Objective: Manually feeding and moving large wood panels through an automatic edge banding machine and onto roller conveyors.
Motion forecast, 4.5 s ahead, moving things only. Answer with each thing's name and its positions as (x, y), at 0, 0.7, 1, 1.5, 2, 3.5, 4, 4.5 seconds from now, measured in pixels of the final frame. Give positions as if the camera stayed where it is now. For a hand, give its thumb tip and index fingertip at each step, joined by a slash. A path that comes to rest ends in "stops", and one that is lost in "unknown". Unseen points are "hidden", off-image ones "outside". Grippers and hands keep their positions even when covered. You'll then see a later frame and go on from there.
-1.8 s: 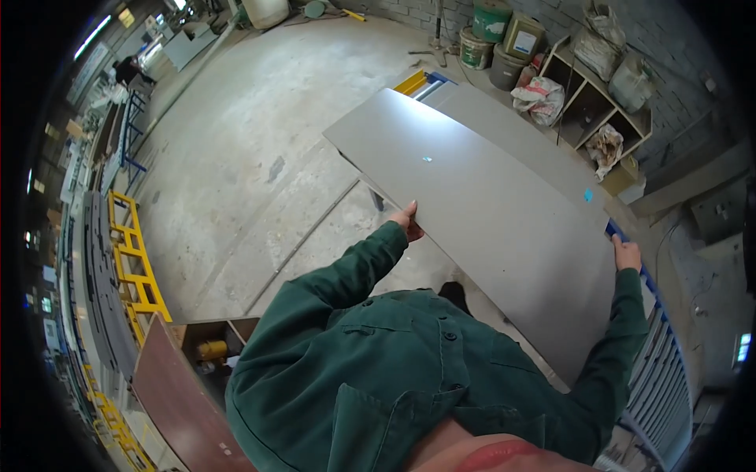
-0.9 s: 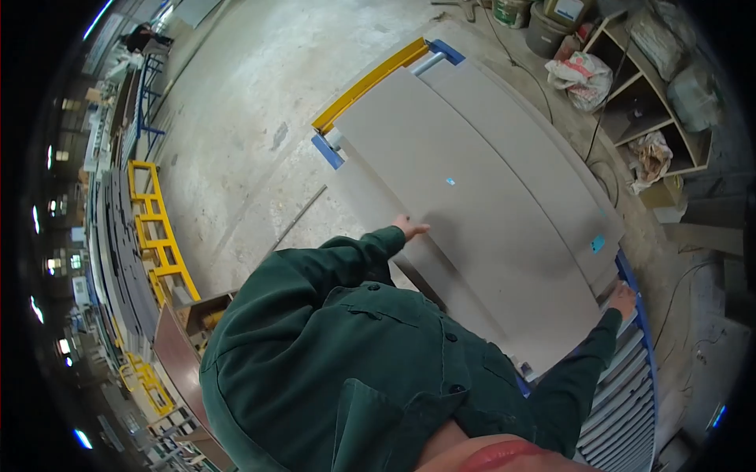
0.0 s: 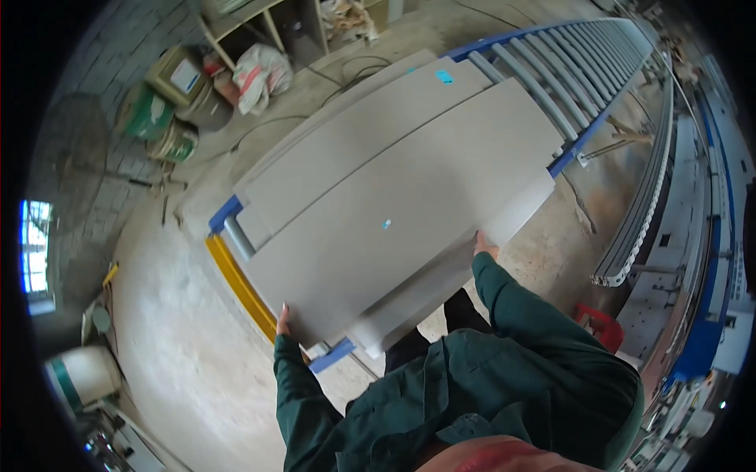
wide gray panel with small sticker: (402, 206) (465, 130) (522, 100) (651, 83) (676, 78) (692, 94) (692, 94) hidden
stack of gray panels: (354, 153) (406, 104) (459, 82) (543, 60) (613, 52) (688, 88) (688, 88) hidden
left hand: (285, 305)/(296, 303) (305, 297)/(310, 293) (339, 261)/(345, 259) (428, 178)/(436, 179) (507, 116)/(512, 122) (525, 200)/(517, 207) (505, 231)/(498, 230) (501, 216)/(490, 215)
right hand: (478, 231)/(493, 249) (500, 213)/(507, 223) (523, 189)/(529, 202) (629, 201)/(646, 198) (622, 227)/(631, 231) (622, 256)/(615, 257) (480, 363)/(478, 366) (491, 334)/(488, 333)

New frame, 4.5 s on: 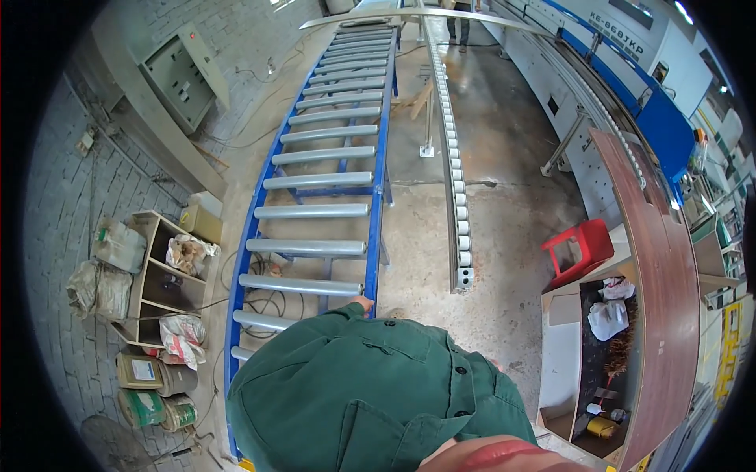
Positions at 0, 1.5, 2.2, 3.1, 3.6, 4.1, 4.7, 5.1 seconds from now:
left hand: (376, 303)/(371, 309) (373, 304)/(368, 309) (368, 303)/(364, 309) (361, 299)/(359, 305) (360, 298)/(358, 305) (353, 306)/(354, 304) (360, 290)/(361, 295) (361, 289)/(359, 294)
right hand: (483, 361)/(481, 361) (481, 357)/(481, 358) (489, 336)/(487, 338) (533, 294)/(530, 293) (530, 288)/(527, 286) (504, 293)/(502, 295) (510, 301)/(507, 303) (512, 303)/(510, 305)

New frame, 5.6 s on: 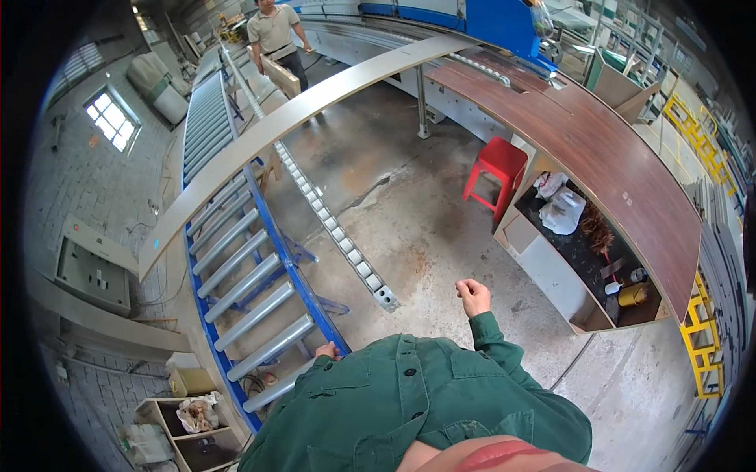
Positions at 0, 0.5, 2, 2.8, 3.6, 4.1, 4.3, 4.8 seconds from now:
long narrow gray panel with blue sticker: (289, 114) (289, 114) (332, 97) (349, 113) (347, 174) (337, 248) (356, 279) (369, 335)
left hand: (332, 342)/(336, 347) (300, 339)/(313, 344) (246, 217)/(253, 235) (240, 213)/(249, 214) (262, 253)/(271, 251) (269, 261)/(277, 261) (274, 268)/(281, 266) (278, 271)/(284, 271)
right hand: (459, 284)/(459, 287) (456, 281)/(455, 284) (372, 86)/(378, 80) (410, 98)/(427, 104) (508, 173)/(526, 180) (549, 281)/(563, 293) (556, 321)/(567, 333) (547, 385)/(554, 397)

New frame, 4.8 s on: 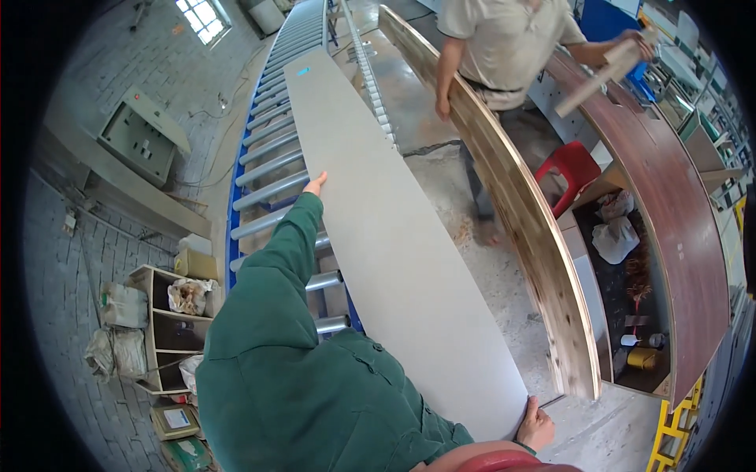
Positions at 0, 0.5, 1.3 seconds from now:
long narrow gray panel with blue sticker: (390, 236) (383, 243) (419, 333)
left hand: (325, 170)/(330, 174) (321, 168)/(326, 172) (314, 146)/(322, 154)
right hand: (535, 399)/(534, 417) (518, 409)/(516, 425) (510, 399)/(505, 422)

